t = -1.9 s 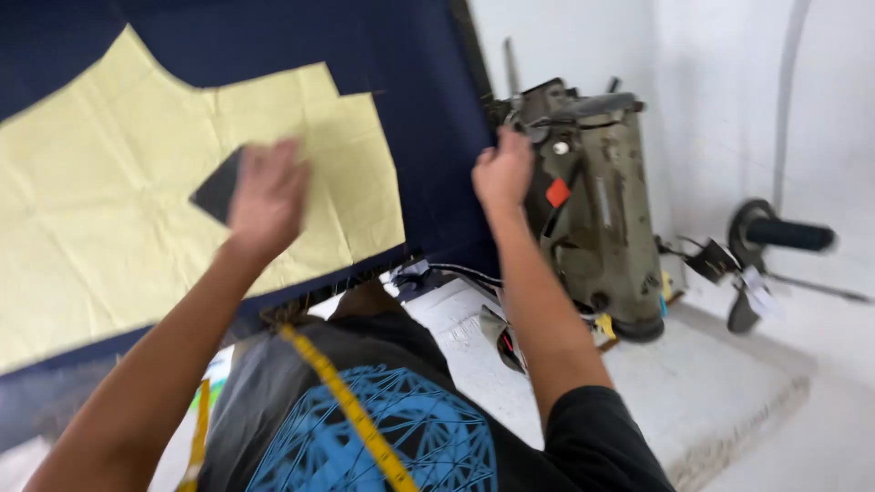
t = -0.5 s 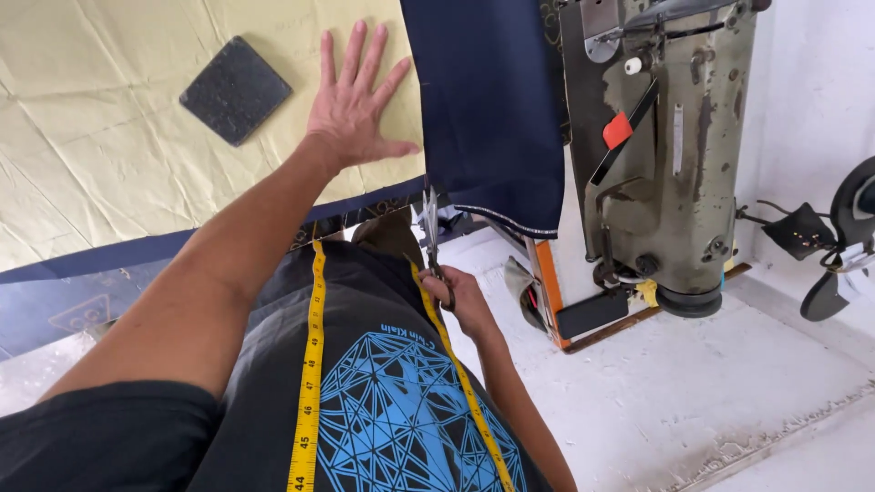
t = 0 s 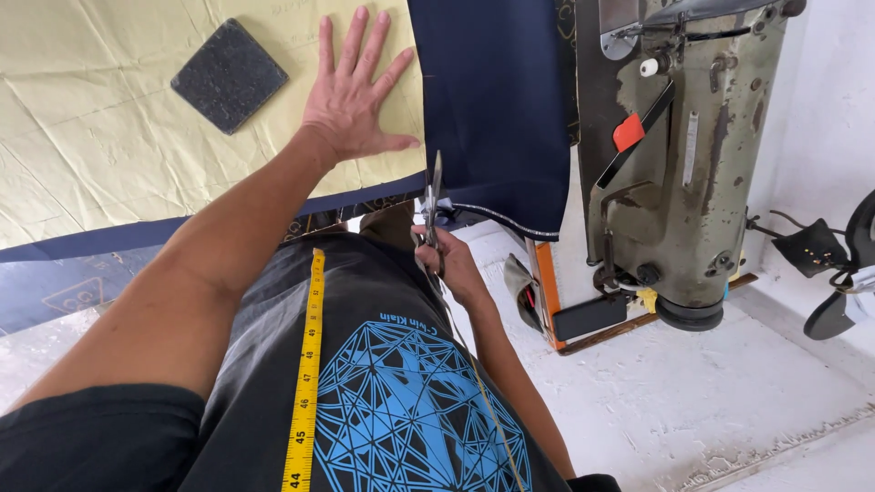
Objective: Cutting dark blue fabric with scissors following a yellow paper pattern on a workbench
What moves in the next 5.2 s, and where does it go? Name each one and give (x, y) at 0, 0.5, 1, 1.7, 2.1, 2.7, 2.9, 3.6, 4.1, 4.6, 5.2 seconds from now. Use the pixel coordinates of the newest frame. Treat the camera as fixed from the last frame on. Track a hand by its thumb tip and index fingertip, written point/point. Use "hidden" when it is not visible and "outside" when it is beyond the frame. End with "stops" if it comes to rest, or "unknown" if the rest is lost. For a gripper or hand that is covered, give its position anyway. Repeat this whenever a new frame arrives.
metal tailor's scissors: (432, 219) (431, 217) (427, 213) (428, 190) (427, 168) (424, 149) (425, 149) (426, 110) (419, 79) (412, 52) (409, 22)
left hand: (421, 145)/(415, 49) (421, 144)/(417, 47) (422, 142)/(416, 45) (415, 110)/(416, 44) (413, 109)/(415, 43) (411, 108)/(412, 42) (409, 106)/(413, 42) (390, 36)/outside (389, 37)/outside (386, 36)/outside (387, 33)/outside
right hand: (413, 248)/(412, 231) (410, 255)/(410, 236) (403, 246)/(408, 238) (401, 221)/(413, 227) (397, 198)/(409, 202) (393, 180)/(411, 196) (396, 182)/(416, 200) (401, 146)/(415, 159) (392, 119)/(408, 132) (382, 89)/(402, 108) (376, 58)/(397, 81)

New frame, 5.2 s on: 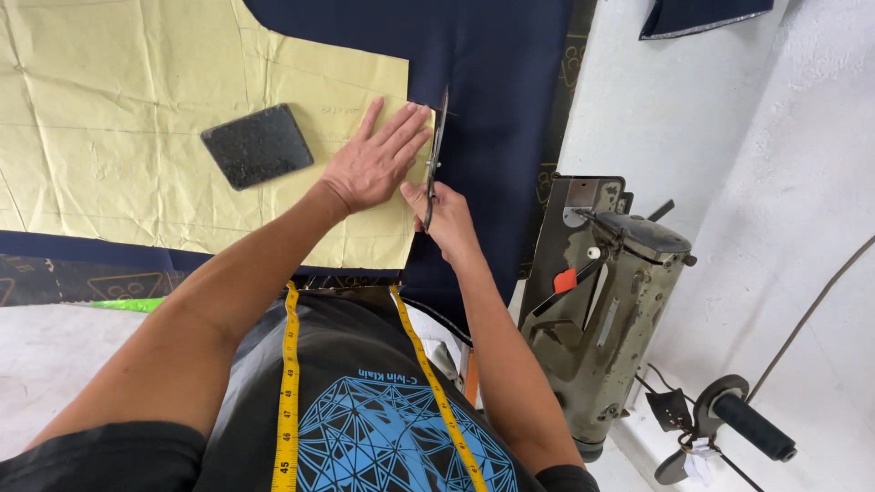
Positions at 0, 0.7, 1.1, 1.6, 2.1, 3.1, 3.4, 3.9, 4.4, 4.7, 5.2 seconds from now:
metal tailor's scissors: (436, 163) (439, 173) (447, 145) (447, 124) (456, 113) (483, 89) (486, 85) (456, 82) (424, 76) (415, 75) (396, 69)
yellow paper pattern: (171, 134) (149, 126) (134, 132) (179, 163) (199, 186) stops
left hand: (415, 161)/(434, 128) (380, 84)/(404, 24) (377, 185)/(363, 169) (404, 149)/(391, 125) (411, 151)/(397, 121) (416, 151)/(399, 120) (414, 150)/(398, 121) (414, 152)/(397, 122) (415, 150)/(389, 122) (271, 67)/(278, 70) (234, 38)/outside
right hand: (402, 182)/(409, 197) (415, 195)/(409, 212) (426, 164)/(422, 182) (423, 149)/(425, 166) (437, 146)/(443, 163) (507, 132)/(508, 109) (512, 129)/(520, 105) (481, 127)/(490, 107) (447, 121)/(460, 101) (437, 122)/(455, 101) (418, 118)/(436, 93)

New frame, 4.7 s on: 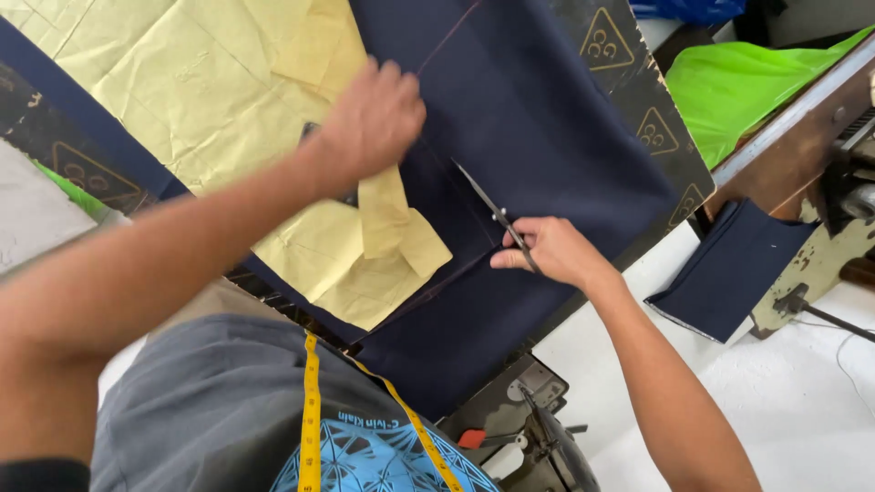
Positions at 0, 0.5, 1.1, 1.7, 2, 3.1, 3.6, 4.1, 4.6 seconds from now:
metal tailor's scissors: (499, 216) (488, 201) (459, 171) (430, 158) (417, 156) (392, 96) (414, 66) (451, 17) outside
left hand: (398, 119)/(401, 125) (394, 83)/(428, 29) (394, 82)/(428, 27) (391, 81)/(427, 27) (389, 79)/(427, 25) (434, 4)/(405, 1) (442, 8)/outside (442, 7)/outside (428, 19)/outside
right hand: (489, 262)/(512, 256) (479, 249)/(504, 241) (448, 219)/(462, 212) (400, 198)/(420, 200) (387, 186)/(395, 202) (347, 85)/(341, 126) (368, 50)/(365, 98) outside/(399, 53) outside/(434, 23)

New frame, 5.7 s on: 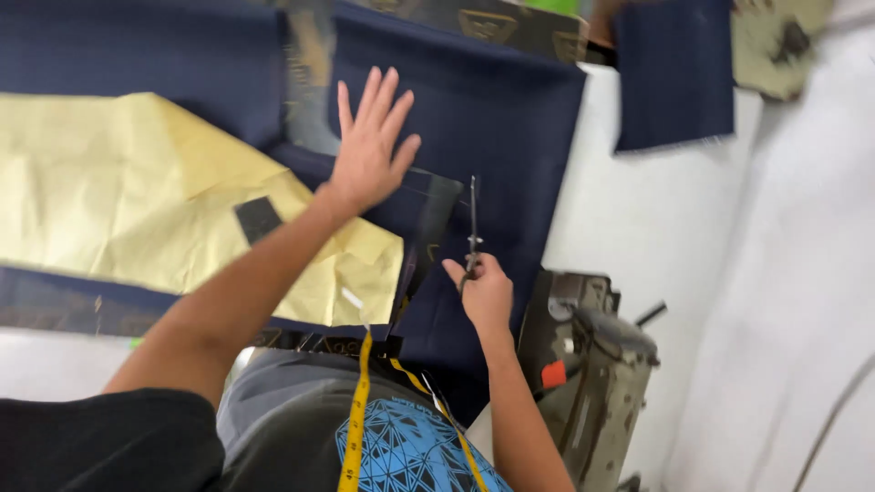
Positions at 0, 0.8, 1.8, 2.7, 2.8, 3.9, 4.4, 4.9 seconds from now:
metal tailor's scissors: (473, 239) (400, 221) (347, 239) (356, 223) (366, 219) (292, 44) stops
large dark blue fabric: (437, 130) (158, 38) stops
left hand: (418, 138)/(413, 96) (220, 70)/(217, 33) outside unknown
right hand: (448, 266)/(467, 271) (386, 249)/(407, 227) (328, 251)/(362, 225) (330, 233)/(364, 205) (340, 237)/(376, 212) (314, 68)/(321, 49) (315, 64)/(320, 46) (322, 63)/(325, 46)

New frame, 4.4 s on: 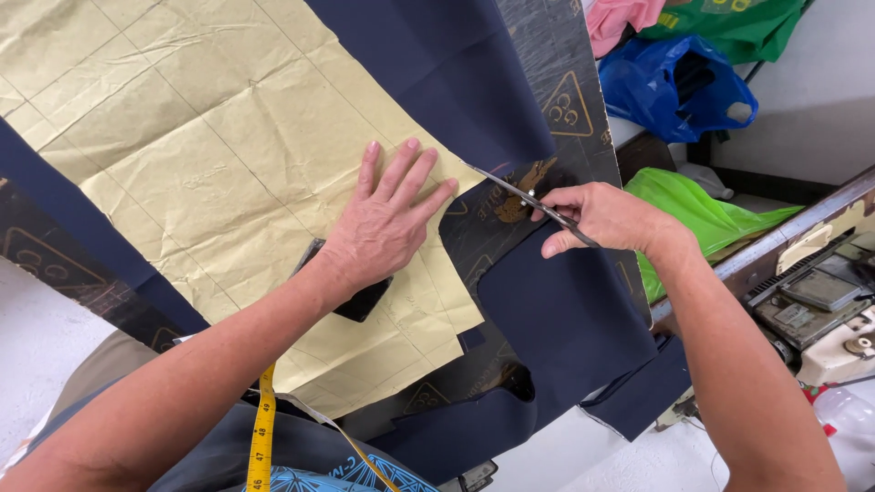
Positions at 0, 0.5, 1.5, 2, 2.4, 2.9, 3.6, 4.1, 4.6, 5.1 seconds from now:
metal tailor's scissors: (530, 201) (533, 201) (504, 190) (479, 180) (452, 161) (414, 131) (375, 84) (343, 55) outside outside
left hand: (423, 216)/(456, 182) (421, 214)/(454, 183) (355, 141)/(360, 104) (328, 86)/outside (328, 87)/outside (317, 86)/outside (308, 77)/outside outside outside outside
right hand: (537, 258)/(543, 227) (540, 259)/(543, 226) (496, 242)/(515, 218) (466, 234)/(509, 221) (436, 216)/(497, 196) (400, 189)/(459, 175) (357, 150)/(406, 141) (328, 126)/(393, 99) (283, 83)/(357, 47) (219, 23)/(285, 10)

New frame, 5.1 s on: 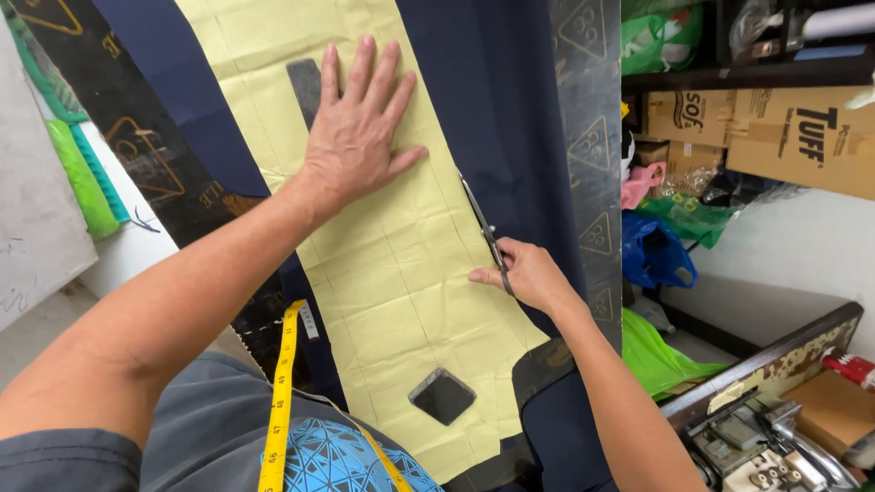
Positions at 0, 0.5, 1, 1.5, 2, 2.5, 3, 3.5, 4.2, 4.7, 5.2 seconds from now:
metal tailor's scissors: (487, 234) (476, 212) (464, 181) (452, 150) (437, 115) (420, 72) (418, 62) (420, 63) (383, 19) outside outside
left hand: (429, 150)/(412, 67) (383, 27)/outside (353, 16)/outside (352, 18)/outside (352, 17)/outside (350, 16)/outside (350, 16)/outside (350, 17)/outside (347, 18)/outside (351, 23)/outside outside
right hand: (467, 273)/(499, 270) (455, 251)/(497, 249) (441, 223)/(476, 222) (428, 193)/(469, 193) (409, 159)/(452, 160) (387, 122)/(437, 130) (392, 117)/(443, 120) (391, 116)/(443, 124) (341, 64)/(402, 81) (320, 24)/(383, 54) (341, 29)/(414, 78)

